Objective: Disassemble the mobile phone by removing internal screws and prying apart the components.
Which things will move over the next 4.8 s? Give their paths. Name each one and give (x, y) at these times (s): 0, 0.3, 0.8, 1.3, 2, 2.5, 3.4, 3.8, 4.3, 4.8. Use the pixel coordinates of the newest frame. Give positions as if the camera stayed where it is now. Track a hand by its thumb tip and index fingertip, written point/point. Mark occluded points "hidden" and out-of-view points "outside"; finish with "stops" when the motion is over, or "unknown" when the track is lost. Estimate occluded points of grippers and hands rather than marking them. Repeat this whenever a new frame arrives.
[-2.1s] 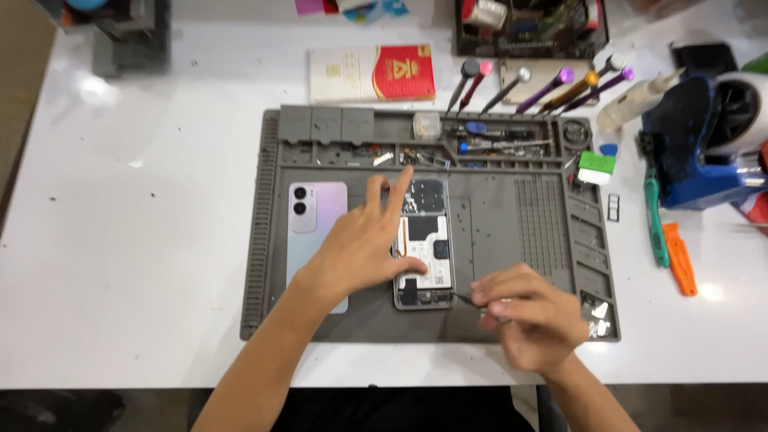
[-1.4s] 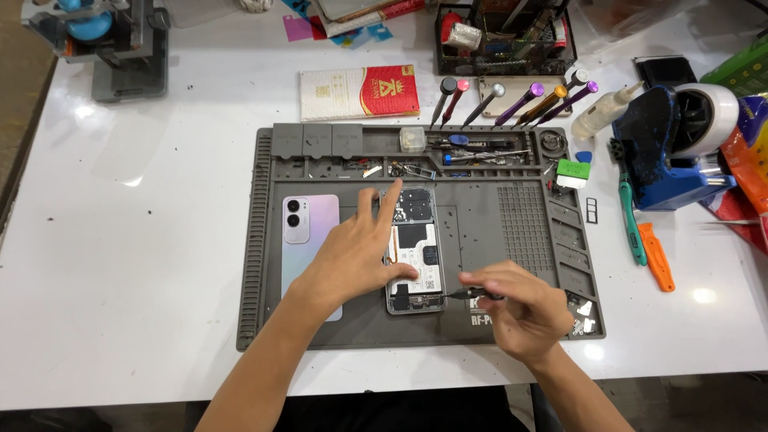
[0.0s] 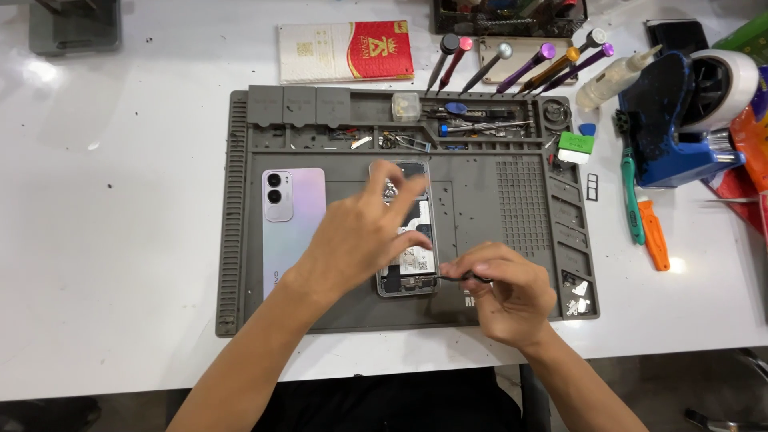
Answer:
black precision screwdriver: (466, 277) (461, 275) (460, 279) (457, 275) (462, 272) (473, 274) (481, 271) (462, 276) (501, 253) (481, 272)
left hand: (434, 248)/(420, 185) (426, 268)/(431, 264) (420, 259)/(431, 264) (410, 262)/(429, 257) (418, 274)/(431, 257) (414, 265)/(439, 257) (429, 249)/(439, 249) (422, 250)/(430, 255) (442, 282)/(444, 266) (456, 236)/(452, 242)
right hand: (468, 275)/(477, 268) (472, 276)/(478, 269) (457, 285)/(473, 282) (476, 277)/(481, 268) (470, 270)/(488, 262) (475, 282)/(476, 280) (474, 269)/(483, 259) (458, 275)/(466, 266) (478, 263)/(544, 233) (464, 289)/(515, 249)

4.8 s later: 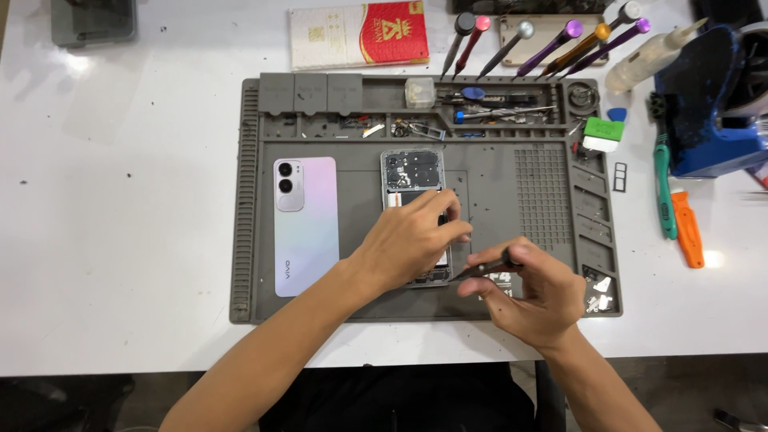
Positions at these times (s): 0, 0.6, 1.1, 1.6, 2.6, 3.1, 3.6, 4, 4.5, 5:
black precision screwdriver: (485, 268) (463, 284) (469, 296) (473, 297) (464, 297) (461, 284) (462, 279) (511, 273) (474, 277) (460, 273)
left hand: (461, 230)/(457, 236) (456, 231)/(449, 235) (449, 231)/(447, 232) (434, 206)/(435, 211) (404, 217)/(387, 211) (423, 260)/(431, 260) (420, 277)/(428, 268) (444, 267)/(448, 265) (438, 231)/(469, 228) (443, 237)/(458, 240)
right hand: (467, 284)/(520, 245) (456, 285)/(472, 275) (456, 323)/(490, 303) (488, 296)/(499, 309) (454, 306)/(488, 311) (474, 288)/(482, 282) (452, 290)/(479, 274) (484, 281)/(571, 273) (448, 289)/(501, 271) (438, 282)/(480, 269)

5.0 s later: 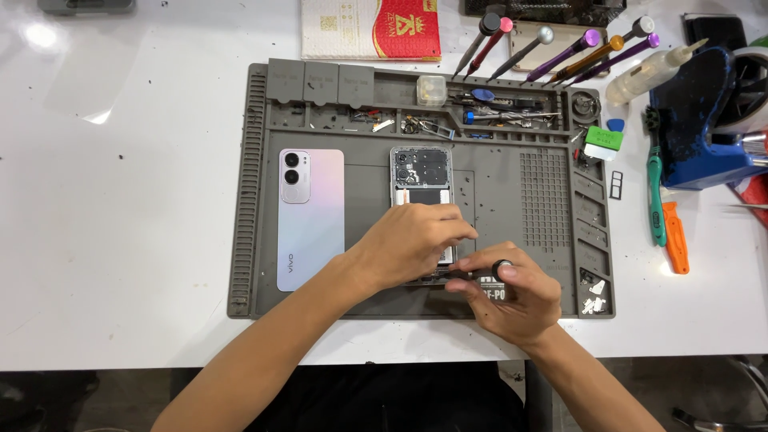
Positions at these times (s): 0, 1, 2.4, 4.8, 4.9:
black precision screwdriver: (479, 272) (473, 297) (476, 291) (470, 284) (469, 290)
left hand: (455, 237)/(470, 240) (455, 239)/(465, 235) (425, 205)/(424, 211) unknown
right hand: (454, 280)/(501, 269) (470, 295)/(493, 305) (463, 305)/(500, 298) (456, 300)/(489, 289) (457, 295)/(485, 290)

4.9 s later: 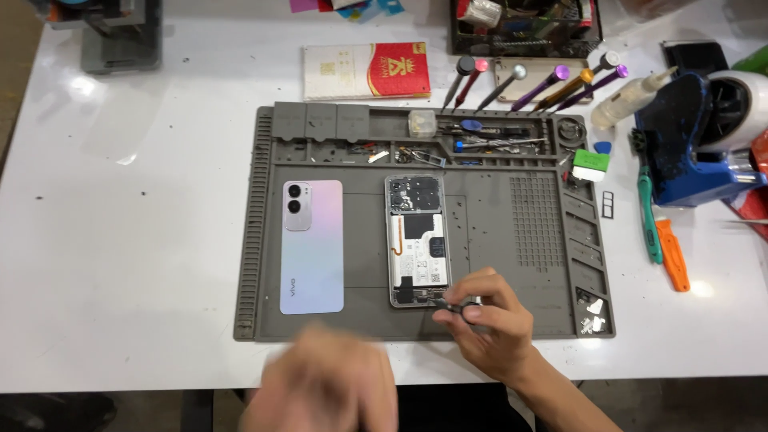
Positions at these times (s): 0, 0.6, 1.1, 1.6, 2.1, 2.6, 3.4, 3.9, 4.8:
black precision screwdriver: (455, 306) (457, 307) (454, 300) (454, 302) (461, 300) (458, 310) (454, 289) (460, 292) (499, 270)
left hand: (371, 324)/(401, 328) (404, 189)/(396, 154) (398, 198)/(392, 154) (385, 201)/(382, 186) (406, 303)/(411, 304) (410, 300)/(414, 298) (414, 288)/(418, 291) (414, 285)/(416, 287) (439, 287)/(441, 276)
right hand: (446, 312)/(467, 305) (456, 304)/(472, 307) (447, 307)/(471, 301) (446, 304)/(473, 305) (470, 306)/(484, 306) (462, 313)/(475, 320) (448, 297)/(475, 275) (455, 295)/(481, 281) (479, 277)/(554, 252)

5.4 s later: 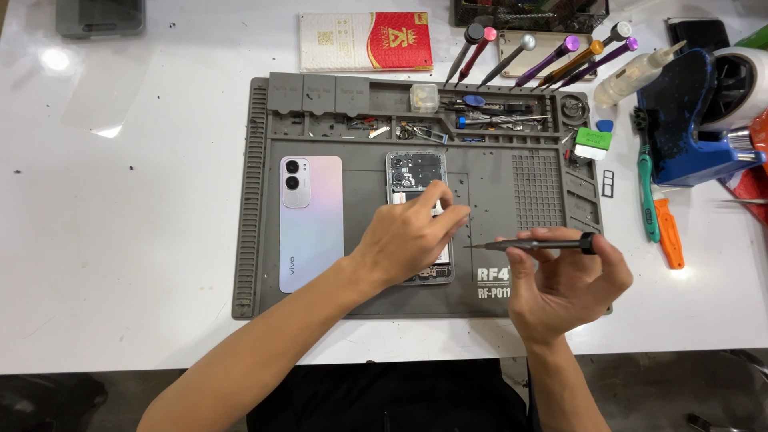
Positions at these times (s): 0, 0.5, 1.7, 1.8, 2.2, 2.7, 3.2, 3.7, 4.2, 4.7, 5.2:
black precision screwdriver: (538, 244) (468, 273) (440, 279) (444, 276) hidden hidden hidden (451, 267) (434, 280) (442, 268) (434, 274)
left hand: (462, 218)/(455, 216) (417, 208)/(416, 209) (422, 214)/(414, 213) (420, 214)/(414, 214) (418, 219)/(401, 220) (415, 219)/(400, 220) (416, 220)/(404, 218) (401, 219)/(391, 207) (403, 217)/(391, 208) (400, 218)/(403, 198) (401, 217)/(403, 199)
right hand: (512, 247)/(594, 239) (452, 281)/(496, 263) (426, 284)/(446, 278) (430, 280)/(451, 272) (412, 277)/(461, 290) (463, 261)/(451, 284) (447, 278)/(446, 278) (444, 290)/(459, 263) (464, 296)/(428, 291) (427, 286)/(450, 274) (421, 284)/(432, 282)

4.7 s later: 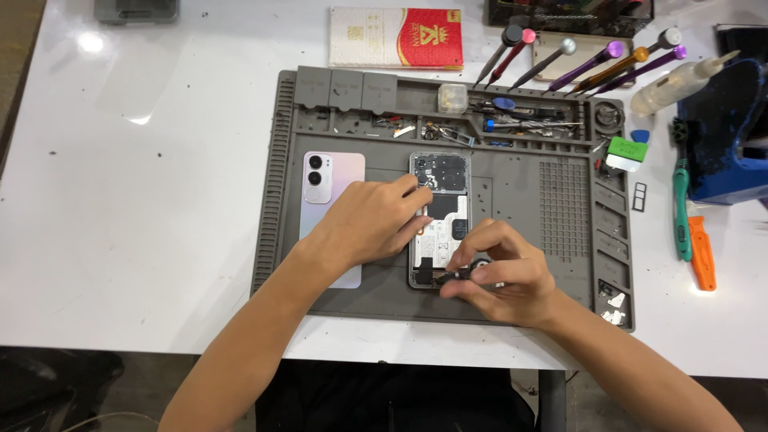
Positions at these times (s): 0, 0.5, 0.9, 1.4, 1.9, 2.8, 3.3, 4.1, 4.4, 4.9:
black precision screwdriver: (462, 274) (453, 280) (456, 282) (450, 278) (444, 288) (453, 292) (463, 289) (461, 273) (451, 279) (455, 270)
left hand: (420, 219)/(424, 199) (421, 218)/(424, 200) (427, 216)/(417, 205) (427, 218)/(415, 207) (426, 219)/(415, 208) (421, 218)/(423, 201) (421, 218)/(424, 201) (421, 263)/(428, 252) (417, 274)/(423, 269) (418, 281)/(426, 276)
right hand: (445, 291)/(470, 281) (438, 288)/(451, 288) (435, 291)/(465, 286) (434, 295)/(455, 287) (427, 292)/(442, 292) (440, 308)/(458, 307) (448, 301)/(469, 300) (449, 298)/(472, 281) (440, 291)/(451, 290) (449, 281)/(465, 272)

